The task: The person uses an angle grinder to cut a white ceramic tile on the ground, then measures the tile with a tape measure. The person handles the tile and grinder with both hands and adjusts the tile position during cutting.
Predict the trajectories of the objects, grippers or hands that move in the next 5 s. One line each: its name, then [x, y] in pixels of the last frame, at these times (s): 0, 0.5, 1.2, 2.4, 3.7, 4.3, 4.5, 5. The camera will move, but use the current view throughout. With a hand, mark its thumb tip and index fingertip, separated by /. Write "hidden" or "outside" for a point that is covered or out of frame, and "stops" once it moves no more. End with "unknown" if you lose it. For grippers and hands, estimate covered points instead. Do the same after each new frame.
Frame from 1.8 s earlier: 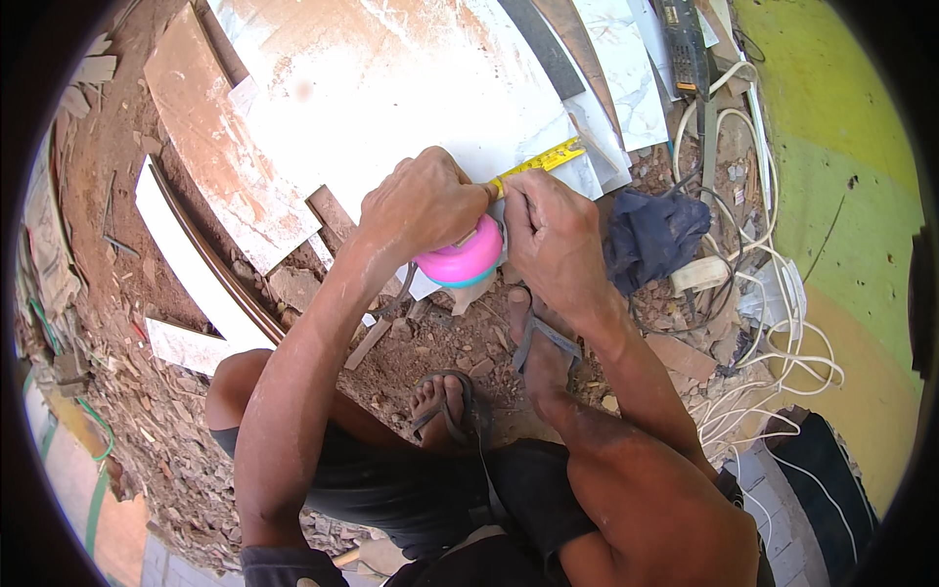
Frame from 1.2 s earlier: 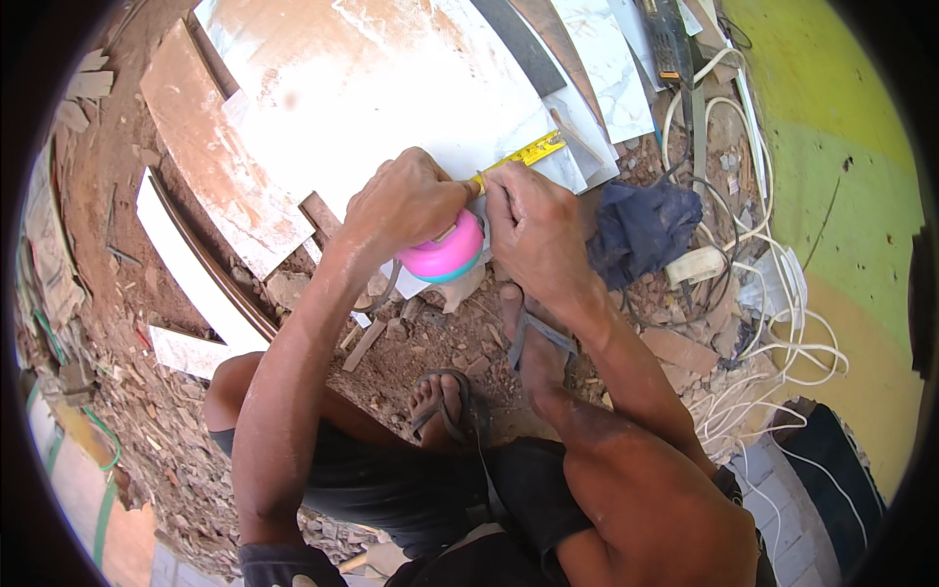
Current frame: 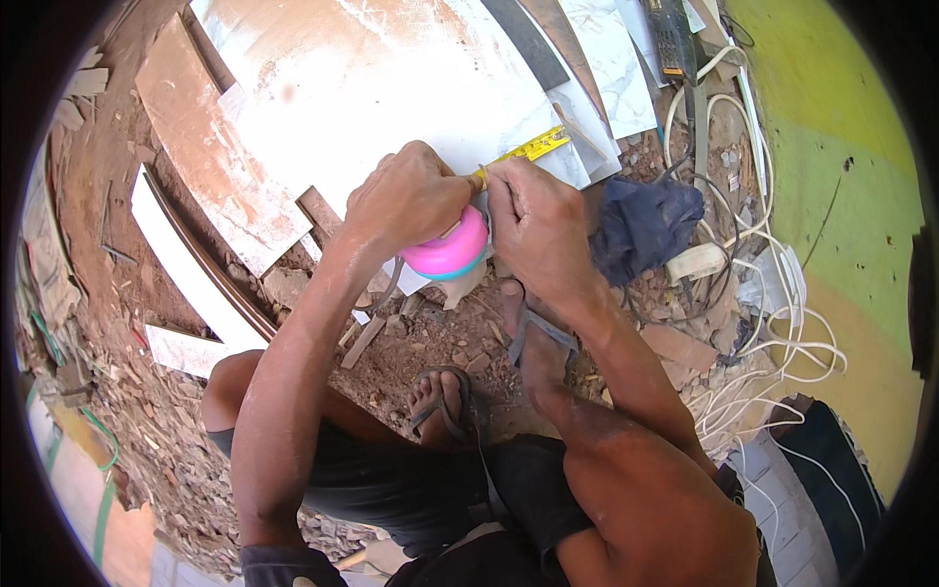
pink and teal tape measure: [446, 244] [445, 245] [446, 244] [448, 246] [448, 246] [448, 245] [444, 245] [216, 156]
small metal marking nail: hidden hidden [481, 167] [482, 168] [482, 168] [483, 168] [481, 148] [463, 190]
left hand: [466, 187]/[431, 202] [463, 185]/[431, 211] [470, 185]/[436, 209] [465, 178]/[436, 206] [466, 182]/[435, 211] [466, 182]/[433, 210] [467, 182]/[439, 212] [249, 0]/[286, 73]
right hand: [492, 181]/[495, 177] [492, 180]/[495, 177] [493, 179]/[497, 182] [492, 183]/[495, 179] [490, 180]/[493, 175] [494, 178]/[499, 183] [504, 155]/[503, 150] [498, 223]/[477, 181]

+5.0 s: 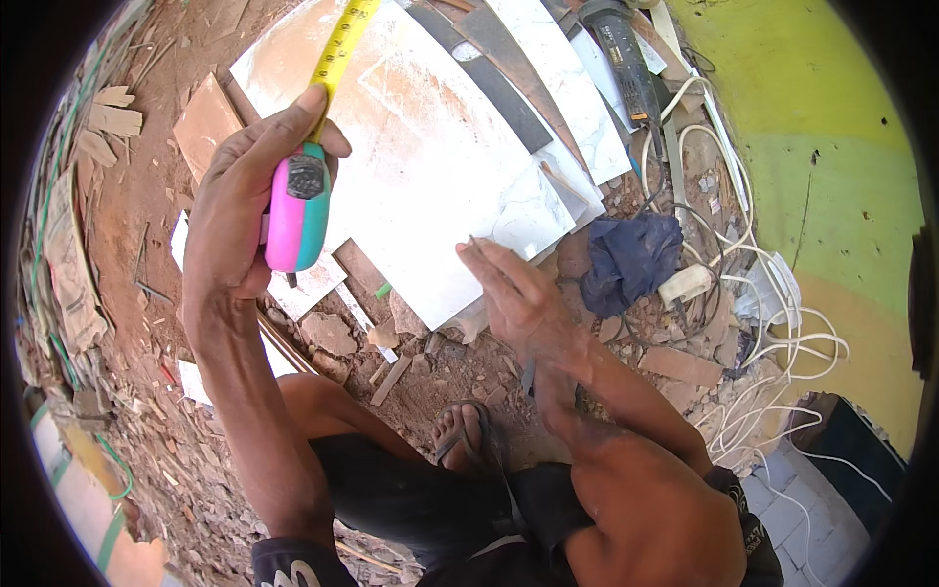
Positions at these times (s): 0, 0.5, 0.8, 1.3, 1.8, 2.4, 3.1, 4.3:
pink and teal tape measure: [298, 208] [236, 199] [297, 184] [347, 223] [382, 299] [239, 328] [237, 321] [220, 304]
large white marbled ceramic tile: [411, 150] [411, 150] [411, 150] [394, 134] [404, 168] stops
dark blue cloth: [631, 261] [631, 261] [631, 261] [631, 261] [631, 261] [631, 261] [631, 261] [451, 149]
left hand: [319, 98]/[345, 154] [188, 111]/[241, 127] [265, 105]/[300, 135] [334, 165]/[348, 197] [364, 228]/[378, 264] [192, 261]/[236, 279] [192, 255]/[229, 275] [164, 257]/[205, 258]
right hand: [502, 265]/[483, 232] [487, 245]/[485, 205] [577, 158]/[591, 139] [532, 160]/[539, 166] [560, 203]/[565, 195] [316, 52]/[336, 11] [428, 56]/[421, 63] [397, 154]/[386, 115]

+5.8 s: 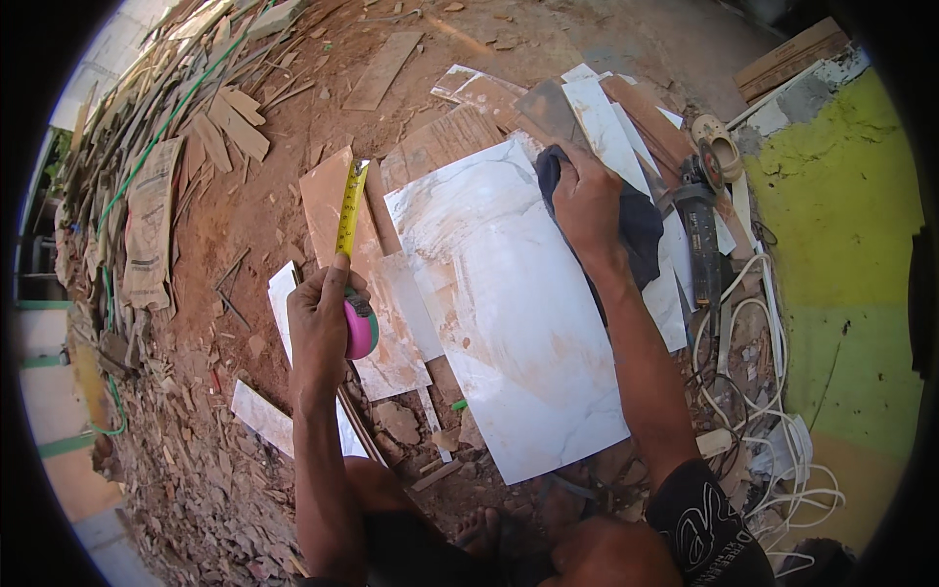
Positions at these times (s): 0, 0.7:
dark blue cloth: [613, 223] [558, 181]
right hand: [561, 163]/[554, 143] [486, 171]/[480, 149]

